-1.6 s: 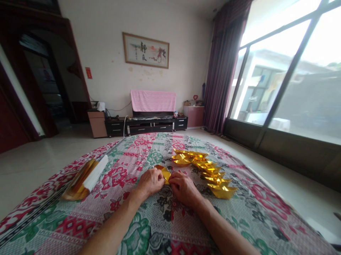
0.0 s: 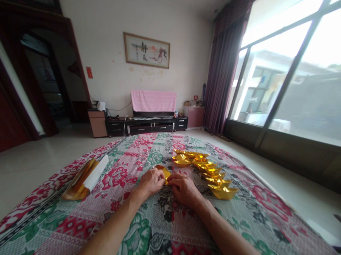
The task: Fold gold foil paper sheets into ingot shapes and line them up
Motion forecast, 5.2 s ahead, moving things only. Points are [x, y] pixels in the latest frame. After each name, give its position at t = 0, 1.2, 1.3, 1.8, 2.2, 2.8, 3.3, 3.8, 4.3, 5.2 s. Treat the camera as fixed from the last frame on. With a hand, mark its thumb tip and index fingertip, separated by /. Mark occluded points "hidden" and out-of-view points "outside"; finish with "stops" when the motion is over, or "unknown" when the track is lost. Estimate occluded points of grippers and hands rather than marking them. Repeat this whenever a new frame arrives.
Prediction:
left hand: [163, 179]/[163, 180] [162, 181]/[163, 180] [164, 181]/[163, 179] [161, 181]/[163, 179] [146, 170]/[149, 171] [149, 176]/[156, 175] [149, 177]/[158, 177] [151, 177]/[158, 178] [152, 177]/[161, 174] [158, 176]/[161, 180]
right hand: [174, 186]/[167, 188] [175, 188]/[165, 187] [175, 188]/[165, 187] [175, 188]/[164, 187] [175, 187]/[167, 188] [174, 186]/[171, 189] [176, 184]/[170, 186] [176, 182]/[172, 184] [176, 181]/[172, 183] [176, 179]/[173, 183]

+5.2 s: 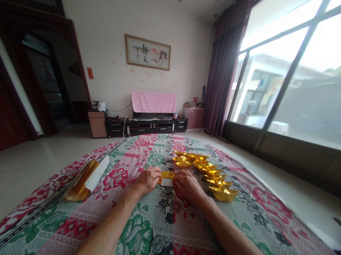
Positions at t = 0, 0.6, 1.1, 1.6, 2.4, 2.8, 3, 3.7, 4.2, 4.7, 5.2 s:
left hand: [159, 177]/[162, 181] [157, 180]/[161, 186] [158, 180]/[162, 183] [159, 184]/[163, 183] [162, 178]/[163, 183] [162, 177]/[163, 181] [162, 180]/[163, 184] [159, 180]/[166, 178] [160, 176]/[165, 171] stops
right hand: [177, 180]/[174, 184] [179, 187]/[174, 188] [177, 187]/[173, 186] [177, 184]/[172, 183] [179, 185]/[174, 181] [177, 182]/[173, 182] [177, 181]/[172, 183] [177, 180]/[174, 182] [176, 177]/[173, 176] stops

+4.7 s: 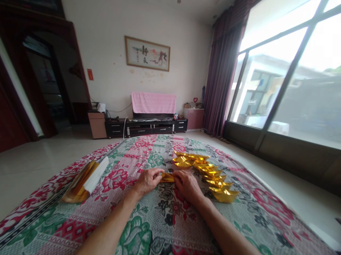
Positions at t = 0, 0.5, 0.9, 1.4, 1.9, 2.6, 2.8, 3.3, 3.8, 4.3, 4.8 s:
left hand: [161, 177]/[165, 173] [160, 177]/[164, 173] [160, 176]/[165, 173] [160, 177]/[164, 180] [160, 177]/[164, 179] [160, 177]/[166, 176] [159, 178]/[165, 179] [159, 181]/[165, 183] [165, 182]/[164, 184] [164, 181]/[166, 181] [164, 181]/[166, 182]

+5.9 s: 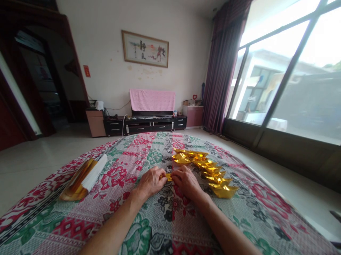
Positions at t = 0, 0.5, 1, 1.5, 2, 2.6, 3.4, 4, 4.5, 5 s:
gold foil paper sheet: [169, 176] [170, 176] [169, 176] [172, 177] [167, 176] [165, 177] [161, 177] [164, 176] [161, 177] [161, 178]
left hand: [166, 178]/[165, 178] [166, 178]/[165, 177] [165, 178]/[165, 177] [165, 178]/[165, 178] [165, 177]/[165, 177] [163, 177]/[166, 178] [158, 174]/[161, 175] [164, 178]/[161, 177] [156, 179]/[161, 178] [151, 177]/[156, 174]
right hand: [173, 176]/[171, 178] [176, 175]/[172, 177] [176, 175]/[172, 176] [185, 174]/[176, 171] [174, 177]/[167, 178] [173, 179]/[166, 180] [171, 182]/[161, 181] stops

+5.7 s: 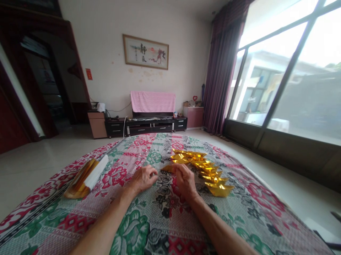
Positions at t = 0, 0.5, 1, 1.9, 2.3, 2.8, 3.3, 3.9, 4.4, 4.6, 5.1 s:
gold foil paper sheet: [168, 169] [170, 169] [163, 166] [162, 170] [162, 172] [163, 173] [163, 176] [162, 174] stops
left hand: [156, 177]/[157, 177] [159, 177]/[162, 178] [160, 171]/[161, 163] [160, 172]/[163, 167] [162, 172]/[164, 168] [162, 172]/[163, 167] [163, 172]/[162, 170] [159, 169]/[159, 168] [157, 167]/[157, 166] [157, 168]/[158, 166] [158, 171]/[160, 167]
right hand: [178, 169]/[172, 168] [179, 173]/[176, 169] [173, 169]/[171, 167] [168, 173]/[164, 174] [166, 175]/[163, 170] [168, 174]/[163, 173] [169, 175]/[163, 174] [169, 173]/[168, 167] [170, 170]/[169, 165] [170, 170]/[168, 167] [170, 171]/[167, 168]

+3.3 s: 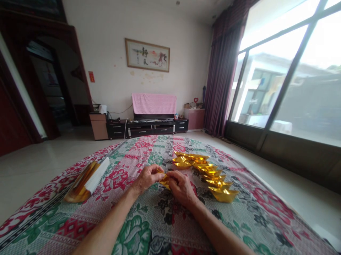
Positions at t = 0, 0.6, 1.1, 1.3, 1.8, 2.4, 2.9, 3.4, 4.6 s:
gold foil paper sheet: [165, 180] [164, 177] [165, 174] [165, 175] [164, 176] [163, 178] [164, 170] [166, 173] [165, 181]
left hand: [165, 175]/[164, 173] [160, 172]/[161, 171] [159, 170]/[159, 169] [159, 171]/[159, 169] [160, 174]/[162, 170] [158, 175]/[160, 172] [158, 166]/[159, 169] [160, 173]/[161, 172] [156, 181]/[162, 182]
right hand: [171, 179]/[165, 178] [172, 176]/[170, 170] [172, 173]/[171, 168] [173, 174]/[170, 170] [172, 175]/[169, 172] [172, 176]/[169, 175] [175, 173]/[171, 172] [172, 178]/[170, 169] [173, 179]/[171, 187]

